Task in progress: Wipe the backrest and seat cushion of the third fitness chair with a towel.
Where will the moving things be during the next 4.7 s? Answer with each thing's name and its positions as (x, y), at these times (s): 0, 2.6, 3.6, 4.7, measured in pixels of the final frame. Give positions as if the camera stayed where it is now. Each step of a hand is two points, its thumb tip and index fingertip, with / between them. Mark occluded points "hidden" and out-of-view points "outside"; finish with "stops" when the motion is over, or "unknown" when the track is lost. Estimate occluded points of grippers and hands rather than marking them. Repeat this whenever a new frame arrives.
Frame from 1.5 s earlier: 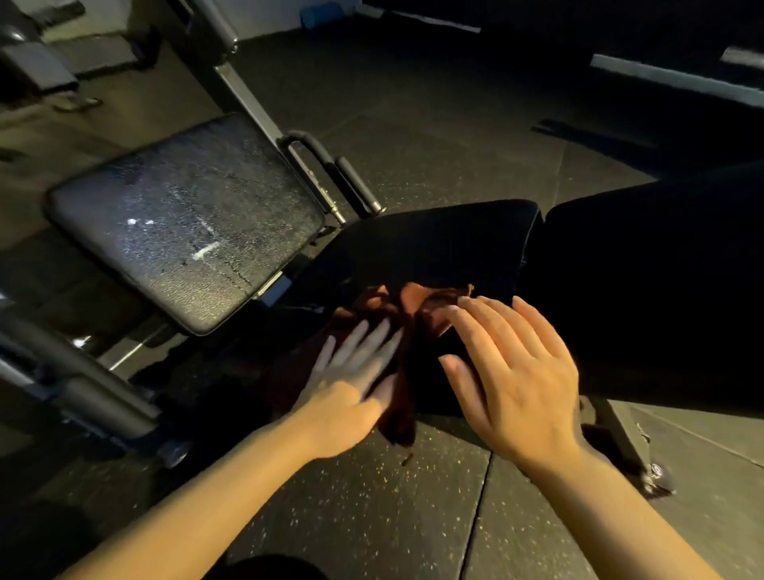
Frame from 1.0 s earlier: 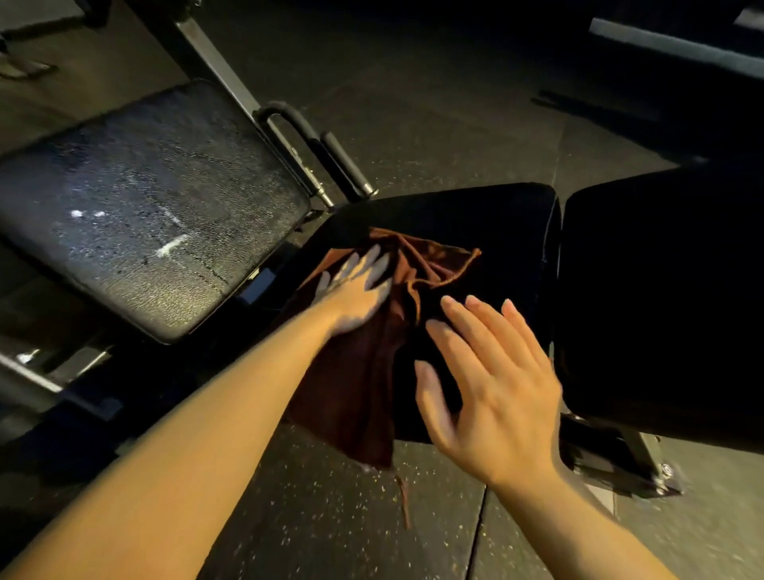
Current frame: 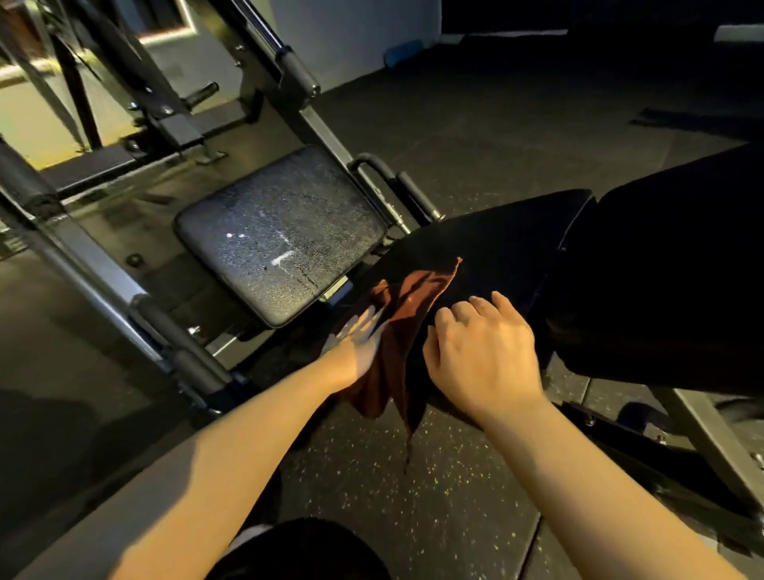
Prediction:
brown towel: (384, 337) (345, 332) (362, 325) (429, 272)
left hand: (383, 332)/(371, 315) (356, 350)/(368, 310) (369, 315)/(373, 296) (462, 243)/(471, 229)
right hand: (438, 326)/(456, 343) (344, 341)/(394, 329) (336, 334)/(382, 300) (400, 329)/(435, 308)

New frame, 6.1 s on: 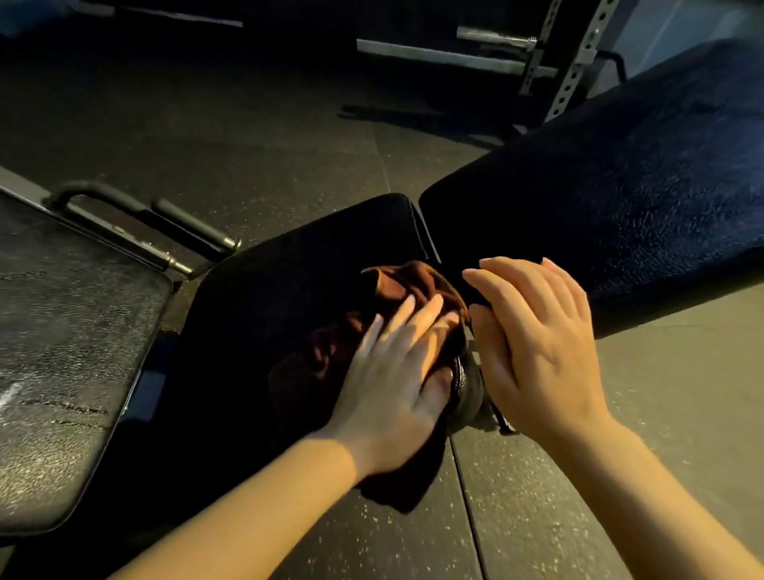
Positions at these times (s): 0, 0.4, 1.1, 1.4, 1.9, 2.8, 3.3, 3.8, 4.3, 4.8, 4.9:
brown towel: (372, 371) (373, 387) (365, 278) (360, 350) (376, 382) (297, 424) (283, 409) (251, 441) outside (12, 360) (58, 333)
left hand: (451, 368)/(463, 305) (463, 431)/(478, 385) (388, 226)/(378, 210) (420, 309)/(397, 277) (479, 405)/(473, 339) (350, 405)/(338, 350) (218, 440)/(207, 411) (170, 459)/(172, 434) outside outside outside
right hand: (480, 303)/(471, 273) (475, 290)/(464, 265) (443, 299)/(450, 281) (449, 288)/(455, 277) (483, 285)/(466, 277) (341, 369)/(328, 348) (255, 434)/(234, 389) (219, 394)/(206, 382) outside outside/(13, 307) (2, 322)/(51, 288)

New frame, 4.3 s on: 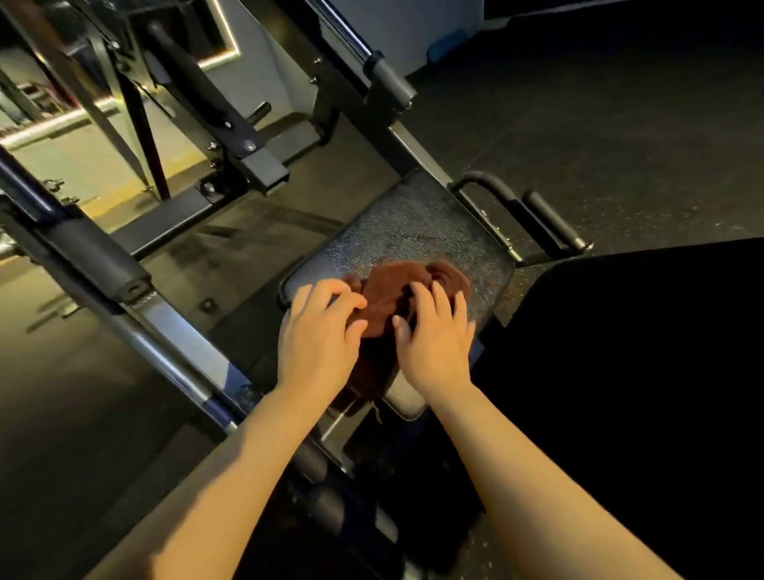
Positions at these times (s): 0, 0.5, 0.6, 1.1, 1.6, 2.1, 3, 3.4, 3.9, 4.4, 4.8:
brown towel: (392, 313) (417, 296) (440, 287) (419, 381) (448, 318) (425, 347) (450, 305) (413, 359) (370, 322) (360, 278) (369, 338)
left hand: (357, 325)/(356, 308) (352, 277)/(344, 250) (353, 275)/(347, 250) (355, 278)/(347, 252) (354, 280)/(347, 255) (349, 280)/(347, 255) (345, 282)/(344, 258) (341, 283)/(342, 258) (271, 357)/(286, 359) (270, 358)/(289, 368) (292, 375)/(292, 403)
right hand: (403, 313)/(411, 286) (396, 277)/(425, 260) (418, 269)/(444, 252) (396, 368)/(429, 367) (426, 282)/(458, 269) (402, 329)/(426, 315) (434, 264)/(455, 250) (371, 347)/(389, 324) (331, 324)/(335, 289) (326, 246)/(341, 219) (341, 383)/(326, 328)

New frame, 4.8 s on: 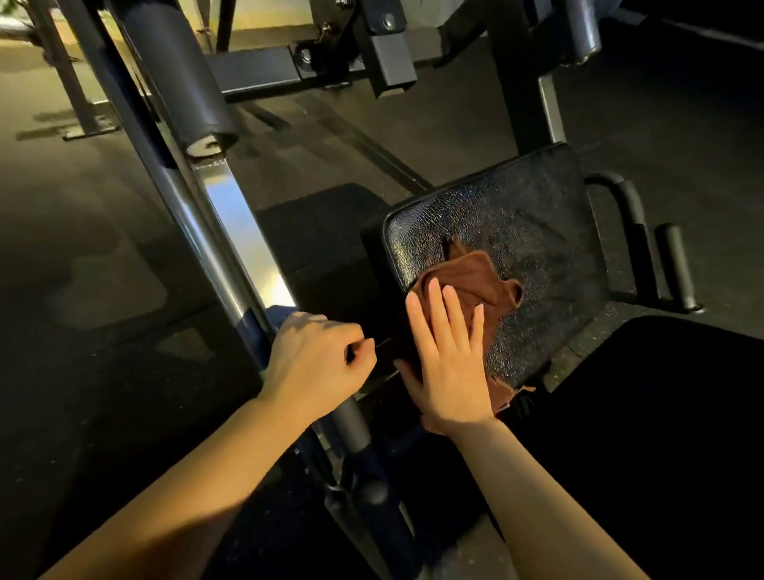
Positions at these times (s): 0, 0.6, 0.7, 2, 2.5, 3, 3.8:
brown towel: (460, 323) (446, 271) (446, 268) (472, 336) (484, 351) (442, 289) (474, 266)
left hand: (367, 334)/(353, 364) (354, 320)/(345, 360) (356, 321)/(347, 360) (378, 345)/(355, 370) (379, 329)/(357, 373) (364, 324)/(350, 364) (365, 322)/(355, 362)
right hand: (402, 357)/(415, 291) (365, 244)/(433, 191) (361, 238)/(432, 187) (399, 374)/(455, 283) (404, 381)/(456, 294) (386, 285)/(398, 220) (430, 266)/(452, 222)

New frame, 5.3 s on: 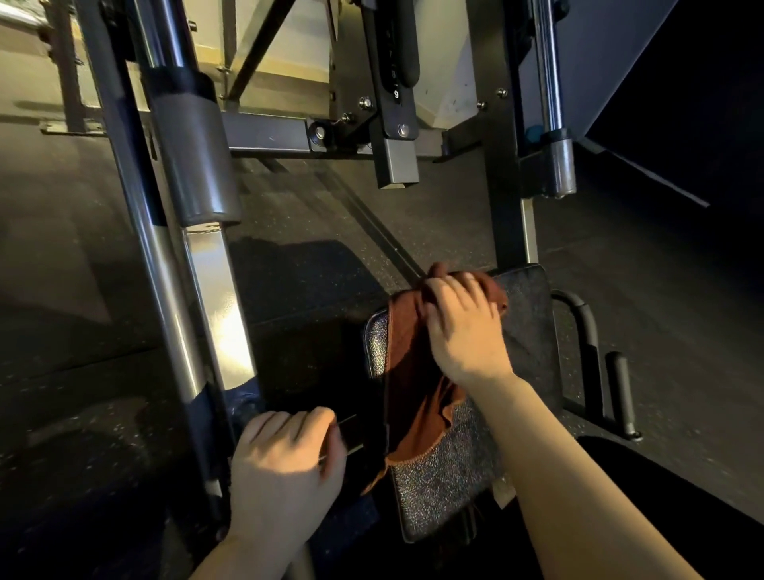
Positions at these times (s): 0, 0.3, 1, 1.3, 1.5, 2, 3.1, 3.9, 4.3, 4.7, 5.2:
brown towel: (436, 353) (415, 359) (467, 338) (415, 360) (433, 344) (463, 352) (484, 330) (443, 350) (479, 331) (437, 415) (507, 357)
left hand: (335, 434)/(326, 432) (332, 432)/(330, 399) (324, 431)/(325, 434) (331, 440)/(328, 423) (344, 481)/(355, 442) (349, 494)/(370, 440) (335, 496)/(358, 451) (352, 464)/(352, 417) (346, 462)/(355, 410) (340, 463)/(343, 408) (347, 467)/(357, 421)
right hand: (429, 301)/(424, 279) (391, 318)/(381, 295) (430, 308)/(422, 286) (364, 372)/(353, 329) (423, 325)/(426, 284) (420, 334)/(433, 292) (474, 277)/(469, 275) (431, 307)/(443, 280) (463, 281)/(479, 269) (396, 416)/(428, 368) (506, 316)/(525, 298)

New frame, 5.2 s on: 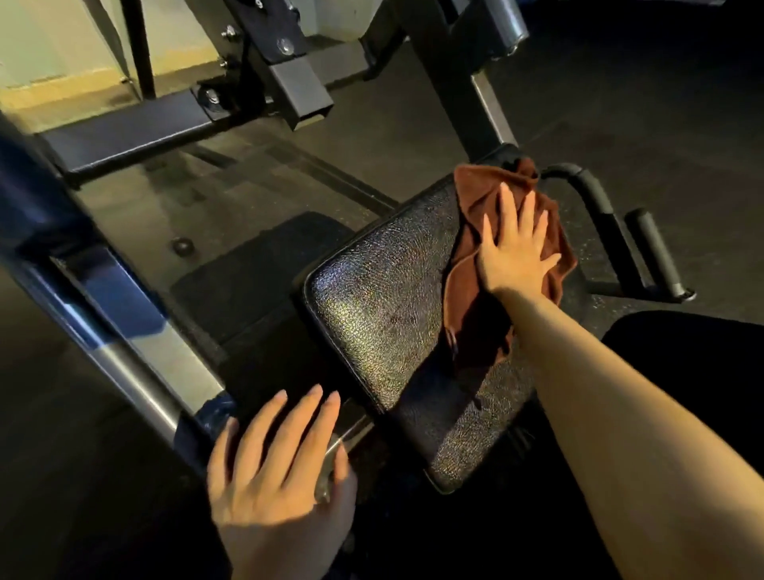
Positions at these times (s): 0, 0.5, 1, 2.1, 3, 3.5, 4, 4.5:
brown towel: (501, 263) (483, 354) (494, 359) (433, 392) (523, 323) (447, 395) (483, 356) (452, 420)
left hand: (337, 445)/(334, 393) (345, 446)/(330, 383) (350, 455)/(350, 411) (338, 450)/(335, 393) (338, 446)/(343, 398) (328, 454)/(331, 399) (338, 451)/(342, 408) (328, 455)/(314, 398)
right hand: (484, 217)/(502, 188) (453, 333)/(485, 300) (484, 306)/(517, 283) (372, 374)/(391, 320) (489, 283)/(521, 266) (402, 411)/(433, 354) (424, 310)/(471, 283) (419, 426)/(402, 420)

